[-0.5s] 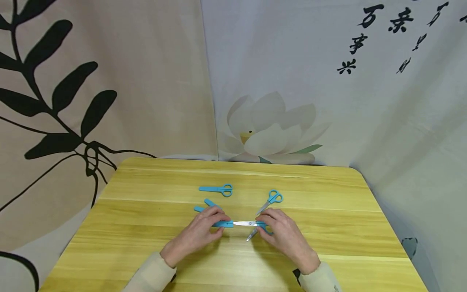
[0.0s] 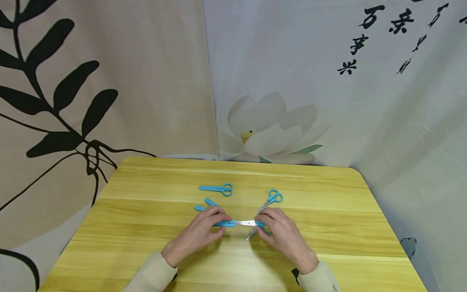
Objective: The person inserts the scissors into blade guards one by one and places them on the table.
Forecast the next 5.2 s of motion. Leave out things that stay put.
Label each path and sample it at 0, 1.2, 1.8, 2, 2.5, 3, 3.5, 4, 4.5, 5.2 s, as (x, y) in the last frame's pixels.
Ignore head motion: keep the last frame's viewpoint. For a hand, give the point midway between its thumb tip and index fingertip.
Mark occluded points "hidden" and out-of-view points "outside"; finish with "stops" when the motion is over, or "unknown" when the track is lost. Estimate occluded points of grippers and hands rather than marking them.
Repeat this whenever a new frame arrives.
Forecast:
blue blade guard: (225, 224) (228, 223) (229, 224) (230, 223) (231, 224) (232, 225) stops

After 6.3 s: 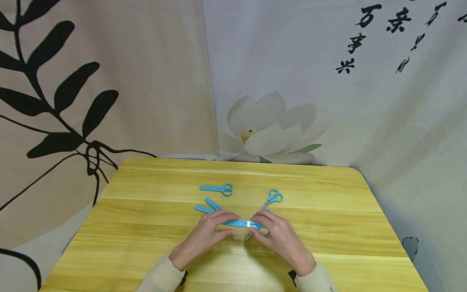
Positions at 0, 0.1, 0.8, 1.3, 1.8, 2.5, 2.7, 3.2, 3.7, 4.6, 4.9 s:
blue-handled scissors: (251, 225) (251, 225) (250, 226) (247, 227) (246, 227) (244, 227) (242, 226) (228, 213) (224, 198) (218, 203) (216, 205)
blue blade guard: (235, 223) (235, 223) (234, 224) (235, 225) (234, 226) (232, 226) (230, 225) (216, 212) (213, 195) (208, 201) (207, 202)
left hand: (234, 226) (234, 226) (234, 226) (234, 226) (234, 229) (231, 228) (229, 227) (215, 213) (211, 196) (206, 201) (205, 203)
right hand: (247, 226) (247, 226) (245, 227) (243, 228) (243, 229) (239, 226) (239, 224) (251, 220) (259, 219) stops

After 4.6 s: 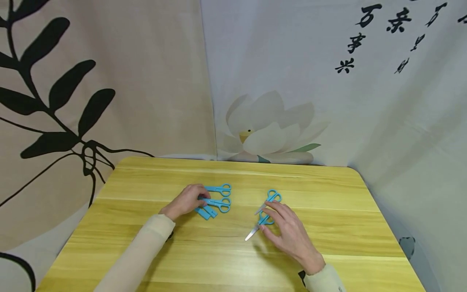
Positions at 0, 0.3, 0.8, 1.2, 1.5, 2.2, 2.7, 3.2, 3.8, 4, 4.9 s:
blue blade guard: (203, 213) (201, 215) (200, 214) (200, 216) (200, 216) (200, 216) (200, 216) (200, 216) (200, 216) (200, 216) (198, 222)
left hand: (205, 201) (203, 203) (204, 203) (202, 202) (201, 206) (197, 217) (193, 221) (191, 221) (192, 220) (194, 219) (190, 227)
right hand: (257, 218) (258, 219) (258, 219) (259, 218) (262, 216) (265, 214) (257, 226) (255, 228) (258, 229) (258, 229) (263, 225)

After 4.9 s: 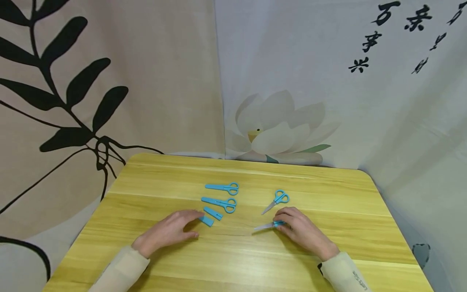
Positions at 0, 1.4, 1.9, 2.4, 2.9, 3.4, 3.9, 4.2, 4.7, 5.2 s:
blue-handled scissors: (274, 225) (275, 224) (273, 223) (273, 222) (272, 222) (269, 221) (263, 223) (259, 224) stops
blue blade guard: (205, 220) (204, 223) (203, 222) (204, 222) (208, 222) (212, 222) (218, 223) (221, 222) (223, 221) (225, 222)
left hand: (198, 224) (203, 226) (203, 224) (204, 223) (207, 223) (211, 223) (217, 224) (220, 224) (222, 223) (224, 224)
right hand: (270, 226) (272, 225) (271, 225) (270, 223) (269, 223) (266, 222) (260, 225) (257, 226) stops

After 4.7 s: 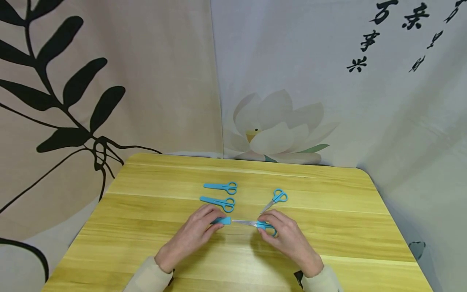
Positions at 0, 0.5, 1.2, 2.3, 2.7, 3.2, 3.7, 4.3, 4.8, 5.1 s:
blue blade guard: (222, 221) (223, 222) (226, 222) (229, 222) (230, 222) (231, 223) (232, 224) stops
left hand: (221, 223) (223, 224) (225, 225) (228, 224) (230, 224) (231, 226) (231, 226) stops

